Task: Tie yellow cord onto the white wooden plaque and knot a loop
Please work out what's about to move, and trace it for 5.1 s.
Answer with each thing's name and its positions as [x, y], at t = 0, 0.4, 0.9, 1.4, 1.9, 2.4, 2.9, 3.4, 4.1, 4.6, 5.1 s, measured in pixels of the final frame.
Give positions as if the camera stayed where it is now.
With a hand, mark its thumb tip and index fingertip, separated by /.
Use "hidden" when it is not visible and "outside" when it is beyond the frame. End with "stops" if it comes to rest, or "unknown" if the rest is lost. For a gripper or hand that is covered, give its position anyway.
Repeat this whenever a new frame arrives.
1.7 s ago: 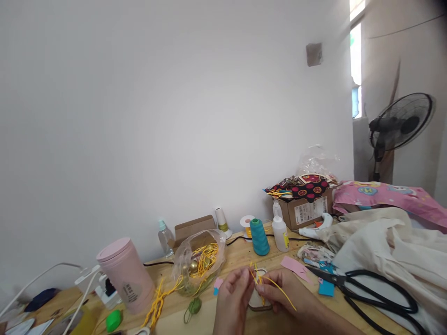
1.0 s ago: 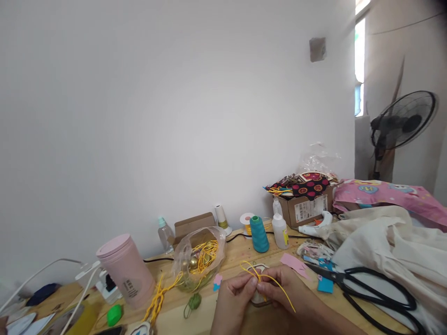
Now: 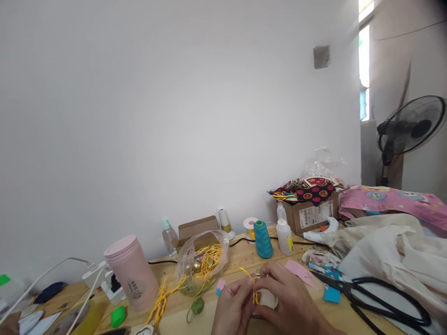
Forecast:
yellow cord: [254, 284] [258, 286] [263, 288] [267, 290] [265, 287] [267, 279] [263, 278] [268, 282] [266, 283] stops
left hand: [254, 277]/[260, 281] [261, 283]/[266, 283] [269, 289]/[276, 294] [266, 289]/[274, 288] [268, 287]/[275, 302] [268, 287]/[273, 307] [263, 281]/[266, 305] [266, 287]/[272, 307] [265, 288]/[269, 295] [260, 282]/[265, 296] [262, 284]/[267, 293]
right hand: [261, 298]/[256, 287] [261, 287]/[257, 290] [262, 290]/[261, 280] [265, 283]/[265, 294] [265, 279]/[266, 292] [266, 274]/[268, 292] [267, 281]/[263, 293] [265, 281]/[268, 286] [264, 279]/[269, 288] [266, 287]/[261, 282] [265, 282]/[262, 288]

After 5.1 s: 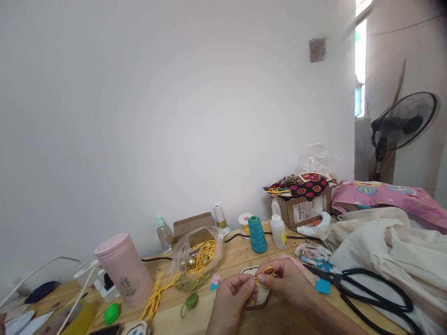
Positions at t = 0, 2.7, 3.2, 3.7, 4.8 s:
yellow cord: [258, 280] hidden [257, 280] [245, 273] [255, 269]

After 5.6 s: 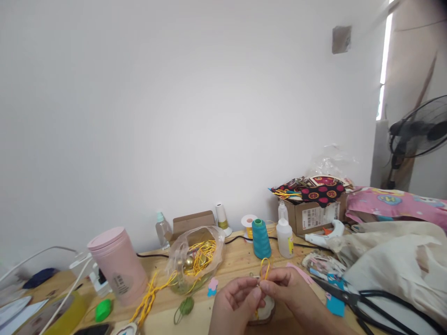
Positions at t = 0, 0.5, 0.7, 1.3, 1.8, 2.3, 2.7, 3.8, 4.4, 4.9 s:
yellow cord: [263, 278] [262, 279] [261, 281] [258, 285] [259, 283] [259, 284] [255, 285] [259, 295] stops
left hand: [261, 288]/[258, 282] [260, 289]/[258, 286] [260, 289]/[258, 289] [257, 284]/[256, 289] [259, 287]/[260, 294] [264, 291]/[264, 299] [264, 292]/[261, 298] [261, 293]/[259, 298] [263, 297]/[258, 303] [268, 298]/[257, 307]
right hand: [262, 283]/[260, 297] [262, 285]/[261, 302] [260, 287]/[259, 300] [260, 293]/[253, 290] [258, 289]/[258, 297] [258, 292]/[258, 299] [257, 289]/[257, 301] [258, 286]/[255, 298] [258, 287]/[255, 299] [257, 303]/[254, 299]

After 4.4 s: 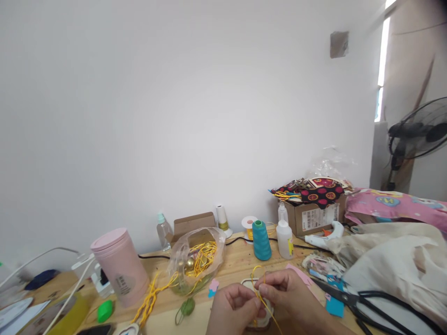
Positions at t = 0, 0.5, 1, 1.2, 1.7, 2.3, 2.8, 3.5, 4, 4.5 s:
left hand: [263, 297]/[258, 303] [268, 298]/[257, 307] [268, 298]/[258, 306] [269, 299]/[258, 306] [266, 299]/[257, 298] [261, 295]/[255, 289] [264, 295]/[263, 294] [266, 302]/[266, 313] [255, 287]/[255, 298] [253, 286]/[252, 297]
right hand: [258, 288]/[255, 299] [258, 303]/[255, 300] [255, 302]/[253, 298] [257, 299]/[257, 301] [259, 293]/[262, 298] [262, 293]/[261, 301] [259, 291]/[258, 304] [260, 289]/[264, 304] [254, 300]/[258, 317] [258, 312]/[260, 325]

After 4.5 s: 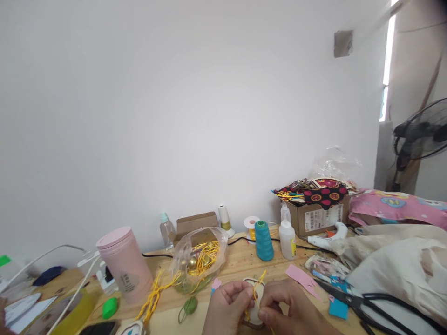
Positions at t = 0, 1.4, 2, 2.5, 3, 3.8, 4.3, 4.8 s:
yellow cord: [256, 292] [264, 297] [262, 296] [265, 294] [268, 300] [266, 296] [266, 293] [271, 302]
white wooden plaque: [256, 303] [256, 303] [256, 303] [256, 303] [256, 303] [267, 320] [271, 334] [285, 334]
left hand: [256, 286]/[255, 297] [263, 296]/[261, 300] [260, 293]/[257, 299] [263, 300]/[261, 288] [271, 309]/[269, 313] [268, 300]/[266, 293] [268, 299]/[267, 289] [275, 306]/[277, 306]
right hand: [261, 311]/[263, 325] [261, 285]/[269, 296] [263, 283]/[265, 291] [275, 259]/[273, 271] [272, 266]/[272, 282] [276, 259]/[275, 268] stops

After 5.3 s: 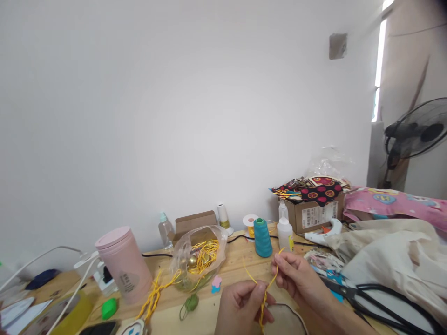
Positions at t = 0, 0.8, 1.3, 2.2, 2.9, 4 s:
yellow cord: [266, 290] [271, 293] [262, 291] [264, 295] [262, 286] [252, 291]
white wooden plaque: [285, 321] [285, 319] [283, 320] [281, 321] [280, 321] [271, 321]
left hand: [267, 282]/[273, 295] [271, 295]/[271, 292] [266, 291]/[266, 289] [267, 289]/[268, 292] [262, 281]/[269, 295] [255, 276]/[257, 282]
right hand: [276, 255]/[275, 268] [276, 254]/[273, 258] [257, 291]/[253, 288] [268, 281]/[256, 282] [272, 267]/[259, 261] [270, 290]/[270, 306]

